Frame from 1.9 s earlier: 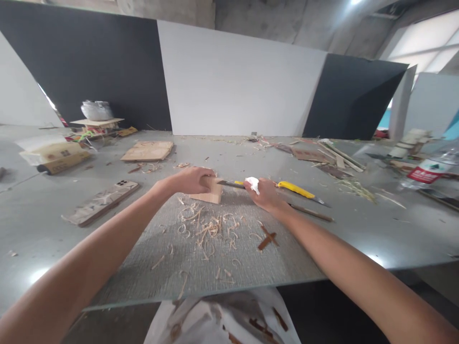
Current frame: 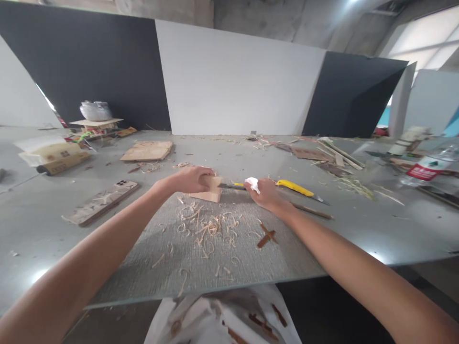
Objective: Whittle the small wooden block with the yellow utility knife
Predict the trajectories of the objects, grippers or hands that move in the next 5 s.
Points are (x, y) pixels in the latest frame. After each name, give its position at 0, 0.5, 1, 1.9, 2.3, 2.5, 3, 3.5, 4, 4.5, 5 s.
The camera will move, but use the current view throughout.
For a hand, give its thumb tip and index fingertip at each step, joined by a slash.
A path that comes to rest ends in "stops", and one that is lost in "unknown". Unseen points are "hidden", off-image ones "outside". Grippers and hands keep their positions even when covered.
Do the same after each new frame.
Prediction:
yellow and black utility knife: (238, 185) (238, 183) (238, 188) (237, 192) (241, 187) (237, 195) (250, 171) (249, 173) (244, 180) (242, 183) (251, 174)
crumpled white tissue: (252, 184) (250, 182) (251, 185) (249, 188) (255, 177) (246, 182) (264, 171) (260, 169) (254, 175) (251, 177) (263, 179)
left hand: (205, 187)/(215, 178) (206, 188)/(215, 176) (207, 188)/(215, 179) (206, 190)/(214, 184) (209, 193)/(216, 187) (208, 191)/(215, 188) (211, 186)/(215, 182) (211, 186)/(216, 182) (212, 185)/(217, 181) (212, 186)/(217, 179) (208, 187)/(211, 172)
right hand: (245, 184)/(255, 192) (244, 182)/(253, 191) (242, 186)/(253, 194) (241, 189)/(247, 192) (248, 178)/(251, 190) (240, 186)/(250, 195) (259, 165)/(249, 177) (254, 171)/(245, 173) (250, 174)/(247, 179) (245, 179)/(241, 177) (255, 169)/(253, 177)

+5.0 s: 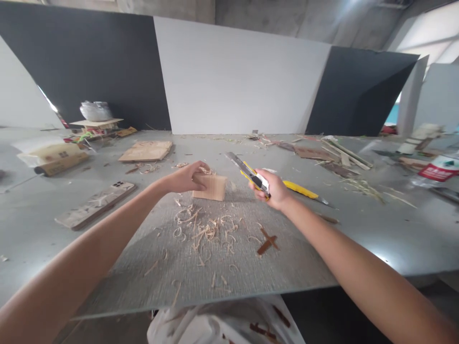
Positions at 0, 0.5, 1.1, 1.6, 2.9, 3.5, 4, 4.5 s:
small wooden block: (211, 187) (207, 180) (201, 183) (206, 195) (202, 177) (203, 174) (203, 173) (207, 181)
yellow and black utility knife: (250, 175) (245, 180) (239, 192) (238, 192) (238, 177) (232, 186) (232, 181) (254, 170)
crumpled white tissue: (263, 181) (258, 183) (256, 187) (255, 186) (250, 188) (245, 193) (242, 191) (259, 178)
left hand: (205, 188)/(209, 173) (200, 178)/(202, 177) (198, 177)/(204, 177) (205, 188)/(213, 185) (197, 169)/(202, 171) (199, 167)/(201, 175) (198, 167)/(198, 177) (203, 172)/(201, 182)
right hand: (255, 169)/(253, 178) (250, 171)/(245, 187) (244, 184)/(247, 201) (243, 185)/(252, 199) (242, 186)/(243, 184) (239, 190)/(239, 190) (238, 186)/(241, 183) (256, 177)/(261, 179)

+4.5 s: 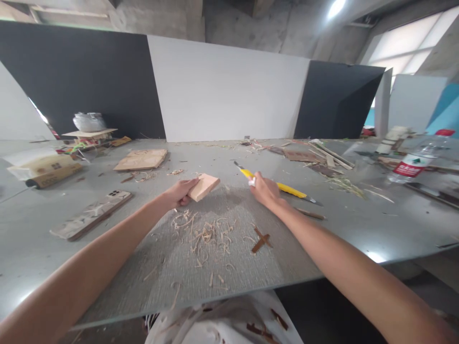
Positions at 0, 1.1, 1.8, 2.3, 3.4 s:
small wooden block: (203, 186) (200, 203) (201, 204) (200, 202) (203, 200)
yellow and black utility knife: (247, 174) (225, 206) (226, 210) (225, 205) (228, 201)
crumpled white tissue: (252, 182) (241, 195) (238, 196) (240, 194) (243, 191)
left hand: (199, 178)/(197, 187) (208, 189)/(212, 192) (209, 189)/(212, 191) (209, 187)/(212, 190) (208, 183)/(208, 188)
right hand: (249, 181)/(254, 182) (230, 191)/(237, 207) (231, 195)/(242, 206) (233, 193)/(240, 207) (236, 188)/(244, 202)

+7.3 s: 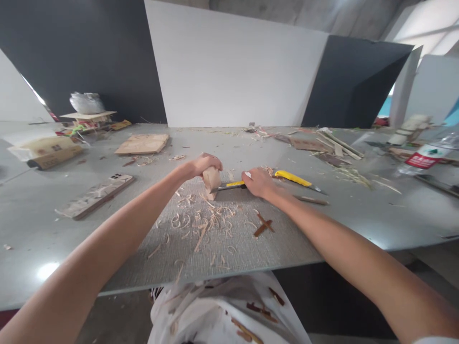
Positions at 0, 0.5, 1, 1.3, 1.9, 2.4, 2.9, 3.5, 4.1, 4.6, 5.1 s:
small wooden block: (211, 182) (212, 182) (213, 182) (213, 182) (211, 180) (212, 182) (212, 184) (210, 178) (211, 176) (212, 176) (188, 172)
yellow and black utility knife: (235, 184) (236, 187) (233, 190) (235, 190) (232, 187) (237, 186) (236, 191) (238, 182) (235, 185) (239, 180) (249, 158)
crumpled white tissue: (248, 175) (249, 176) (244, 178) (247, 178) (245, 176) (250, 176) (248, 179) (254, 174) (249, 175) (254, 171) (267, 165)
left hand: (218, 167)/(221, 171) (218, 167)/(221, 172) (220, 167)/(222, 171) (218, 167)/(221, 171) (216, 165)/(218, 170) (217, 166)/(219, 172) (219, 167)/(220, 173) (211, 157)/(213, 156) (208, 157)/(213, 158) (216, 155)/(212, 154) (205, 151)/(206, 155)
right hand: (243, 173)/(248, 182) (243, 174)/(247, 185) (241, 177)/(247, 185) (241, 176)/(246, 188) (241, 176)/(246, 183) (243, 174)/(248, 188) (243, 177)/(248, 187) (244, 171)/(250, 185) (244, 172)/(250, 185) (243, 168)/(252, 184) (260, 155)/(255, 164)

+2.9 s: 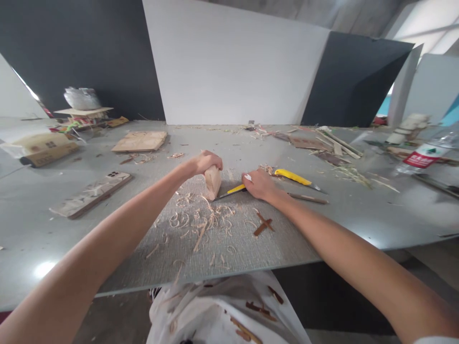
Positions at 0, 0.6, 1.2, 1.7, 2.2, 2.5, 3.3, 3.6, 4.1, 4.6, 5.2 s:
small wooden block: (212, 183) (210, 176) (210, 174) (212, 174) (187, 170) (210, 185) (210, 187) stops
yellow and black utility knife: (236, 189) (238, 181) (235, 184) (239, 178) (250, 156) (240, 166) (235, 173) (234, 173) (236, 173) (238, 172) (232, 164)
crumpled white tissue: (248, 178) (254, 172) (249, 173) (255, 170) (267, 163) (253, 169) (246, 183) (246, 181) (252, 182) (252, 180) (247, 173)
left hand: (220, 165)/(220, 171) (211, 155)/(213, 154) (208, 155)/(213, 156) (216, 152)/(212, 152) (205, 149)/(206, 153) (237, 165)/(234, 171) (238, 165)/(224, 175) (239, 165)/(227, 175) (242, 166)/(231, 176) (242, 164)/(243, 175) (241, 172)/(240, 172)
right hand: (243, 175)/(249, 185) (244, 169)/(250, 183) (245, 170)/(250, 183) (244, 166)/(252, 182) (261, 153)/(256, 162) (251, 157)/(242, 169) (242, 166)/(243, 174) (240, 167)/(232, 178) (245, 175)/(232, 177) (246, 171)/(239, 186) (243, 160)/(238, 174)

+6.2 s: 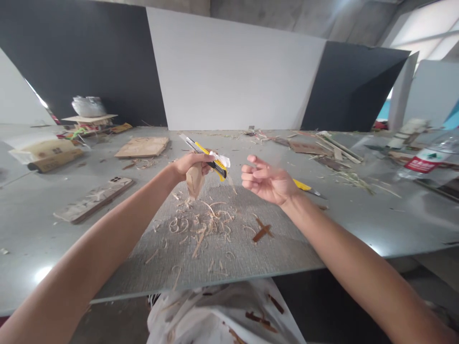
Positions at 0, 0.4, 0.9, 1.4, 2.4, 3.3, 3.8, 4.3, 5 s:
small wooden block: (194, 181) (196, 183) (205, 194) (206, 195) (212, 182) (203, 177) (201, 176) (205, 178) (206, 177)
yellow and black utility knife: (207, 158) (211, 161) (226, 172) (224, 169) (246, 162) (229, 182) (227, 182) (224, 187) (228, 192)
crumpled white tissue: (222, 161) (225, 164) (242, 181) (241, 184) (259, 173) (242, 181) (240, 182) (243, 187) (242, 188)
left hand: (214, 159)/(212, 162) (218, 161)/(216, 165) (233, 179)/(237, 177) (235, 183)/(239, 181) (218, 164)/(219, 159) (207, 158)/(200, 162) (204, 157)/(197, 161) (209, 159)/(203, 163) (209, 159)/(200, 162)
right hand: (255, 176)/(256, 164) (249, 182)/(254, 168) (243, 168)/(229, 179) (238, 172)/(226, 175) (253, 160)/(245, 178) (236, 179)/(236, 193) (233, 179)/(235, 194) (229, 183)/(232, 198) (232, 187)/(243, 199)

